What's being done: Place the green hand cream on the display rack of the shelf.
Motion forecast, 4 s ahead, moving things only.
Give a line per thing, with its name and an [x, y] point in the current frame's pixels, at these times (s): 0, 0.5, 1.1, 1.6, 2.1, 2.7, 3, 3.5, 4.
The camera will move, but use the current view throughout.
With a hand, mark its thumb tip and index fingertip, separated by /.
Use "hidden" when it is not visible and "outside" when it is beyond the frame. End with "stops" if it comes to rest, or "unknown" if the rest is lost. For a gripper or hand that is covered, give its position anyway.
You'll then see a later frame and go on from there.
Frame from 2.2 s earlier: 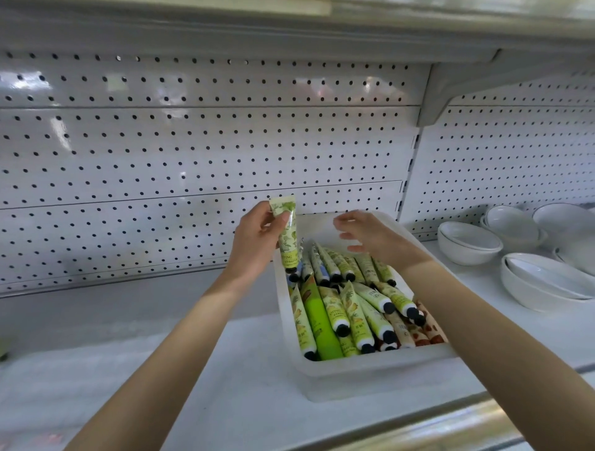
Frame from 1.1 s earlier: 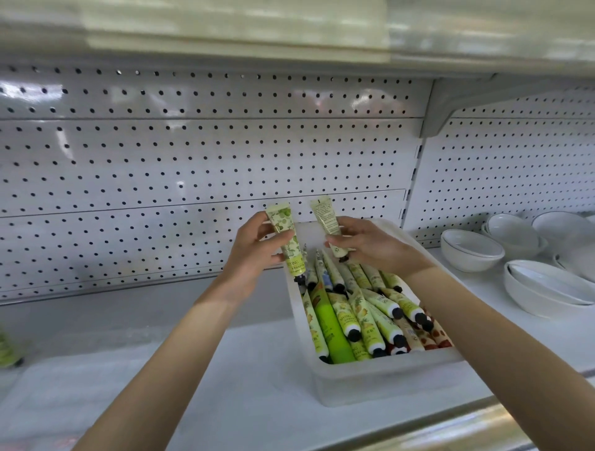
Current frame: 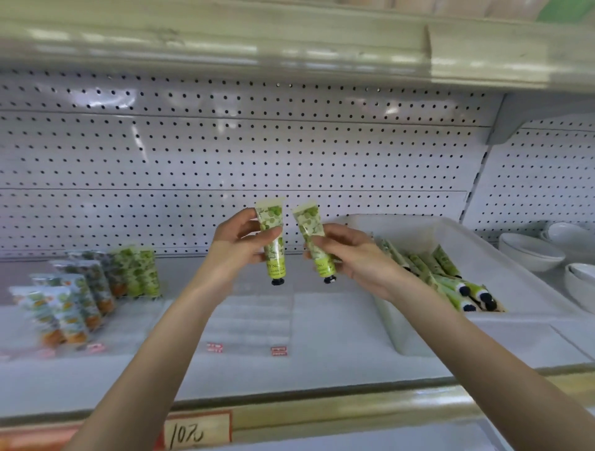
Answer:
green hand cream tube: [272, 242] [242, 286] [12, 252] [64, 254] [106, 273] [111, 285] stops
green hand cream tube: [316, 244] [293, 286] [131, 263] [115, 260] [137, 271] [133, 283] stops
left hand: [279, 227]/[277, 215] [249, 270]/[247, 255] [24, 231]/[18, 211] [76, 242]/[72, 226] [113, 265]/[113, 256] [116, 272]/[118, 259] [117, 272]/[115, 266] [119, 267]/[122, 260] [94, 253]/[95, 248]
right hand: [311, 238]/[305, 237] [290, 280]/[284, 269] [137, 253]/[147, 241] [122, 258]/[129, 255] [135, 272]/[147, 266] [133, 283]/[138, 272] [132, 283]/[135, 272] [132, 286]/[141, 275] [133, 269]/[144, 259]

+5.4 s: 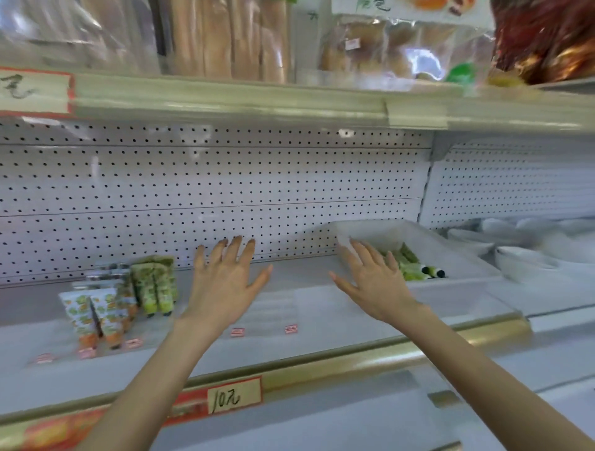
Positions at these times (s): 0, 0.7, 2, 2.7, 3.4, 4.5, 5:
green hand cream tube: hidden hidden [393, 256] [374, 214] [361, 210] [344, 214] [330, 223]
green hand cream tube: hidden hidden hidden [411, 246] [411, 246] [372, 214] [352, 214]
left hand: [269, 268]/[252, 236] [341, 245]/[321, 226] [369, 227]/[355, 216] [372, 221]/[366, 215] [367, 214]/[361, 210] [350, 213]/[350, 211] [335, 222]/[332, 219]
right hand: [329, 273]/[341, 243] [392, 254]/[396, 240] [389, 258]/[387, 252] [376, 208]/[371, 207] [375, 219]/[370, 222] [367, 218]/[363, 212] [347, 220]/[352, 217]

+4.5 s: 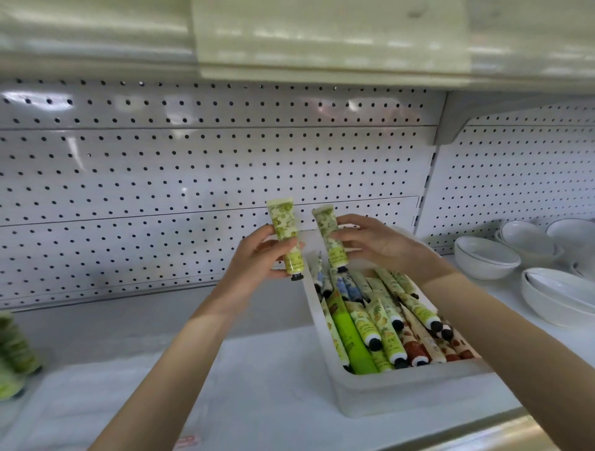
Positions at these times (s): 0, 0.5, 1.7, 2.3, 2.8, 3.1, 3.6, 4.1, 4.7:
green hand cream tube: [287, 239] [260, 258] [128, 353] outside outside outside outside outside outside
green hand cream tube: [331, 239] [280, 256] [112, 395] outside outside outside outside outside outside
left hand: [294, 238]/[297, 233] [261, 259]/[262, 251] [116, 366]/[120, 352] outside outside outside outside outside outside
right hand: [330, 238]/[326, 228] [287, 253]/[293, 249] [146, 367]/[150, 332] outside outside outside outside outside outside

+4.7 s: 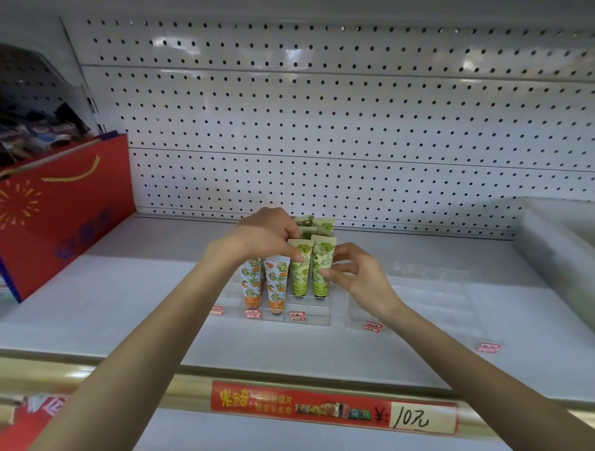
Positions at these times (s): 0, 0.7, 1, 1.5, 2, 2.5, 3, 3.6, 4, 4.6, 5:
left hand: [306, 260]/[298, 247] [306, 252]/[301, 241] [309, 248]/[301, 243] [311, 244]/[303, 239] [292, 204]/[285, 175] [399, 259]/[369, 208] [557, 287]/[515, 231] [590, 254]/[545, 214] outside/[565, 203] outside/[593, 193] outside
right hand: [318, 267]/[325, 257] [319, 270]/[327, 260] [320, 272]/[328, 260] [322, 274]/[332, 261] [380, 233]/[381, 217] [488, 283]/[510, 237] outside outside outside outside outside

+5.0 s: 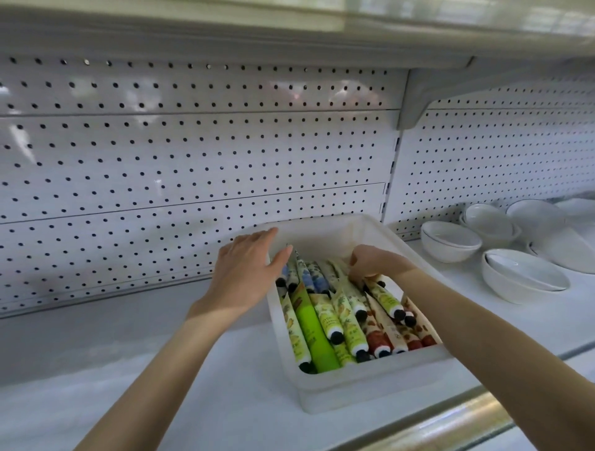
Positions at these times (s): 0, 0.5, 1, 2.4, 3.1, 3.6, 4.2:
green hand cream tube: [384, 298] [319, 237] [304, 235] [268, 235] [211, 252] [152, 314] outside
green hand cream tube: hidden [373, 274] [373, 274] [355, 269] [281, 234] [245, 273] [129, 401]
left hand: [290, 243]/[277, 221] [290, 236]/[282, 220] [309, 230]/[301, 224] [274, 227]/[273, 219] [228, 231]/[236, 234] [196, 288]/[202, 268] [42, 450]/[37, 424]
right hand: [352, 278]/[353, 273] [321, 245]/[313, 240] [309, 251]/[303, 238] [355, 276]/[351, 269] [268, 245]/[277, 236] [231, 287]/[234, 273] [111, 426]/[120, 395]

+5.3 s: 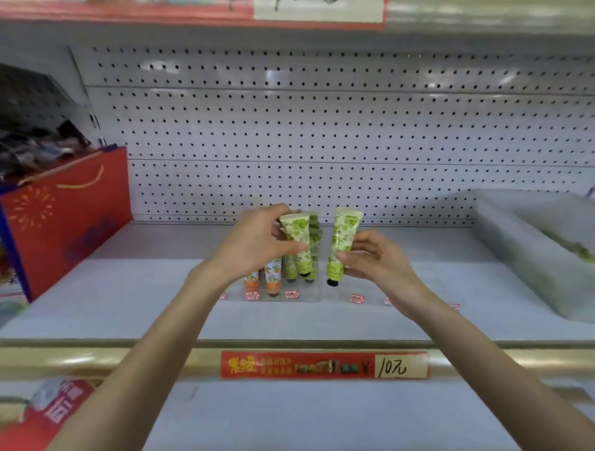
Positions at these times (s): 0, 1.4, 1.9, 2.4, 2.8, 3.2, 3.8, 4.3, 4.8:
green hand cream tube: [299, 245] [297, 267] [293, 268] stops
green hand cream tube: [341, 245] [317, 259] [315, 259] [312, 265] stops
left hand: [309, 246]/[297, 231] [307, 256]/[299, 237] [304, 239]/[298, 236] [300, 237]/[294, 231] [290, 230]/[285, 224] [264, 215]/[258, 206] [312, 249]/[285, 211] [452, 261]/[401, 219] [526, 276]/[460, 249]
right hand: [337, 254]/[341, 244] [311, 267]/[316, 254] [310, 267]/[314, 252] [308, 272]/[311, 259] [310, 272]/[315, 260] [339, 235]/[340, 235] [399, 258]/[413, 219] [522, 271]/[528, 234] outside

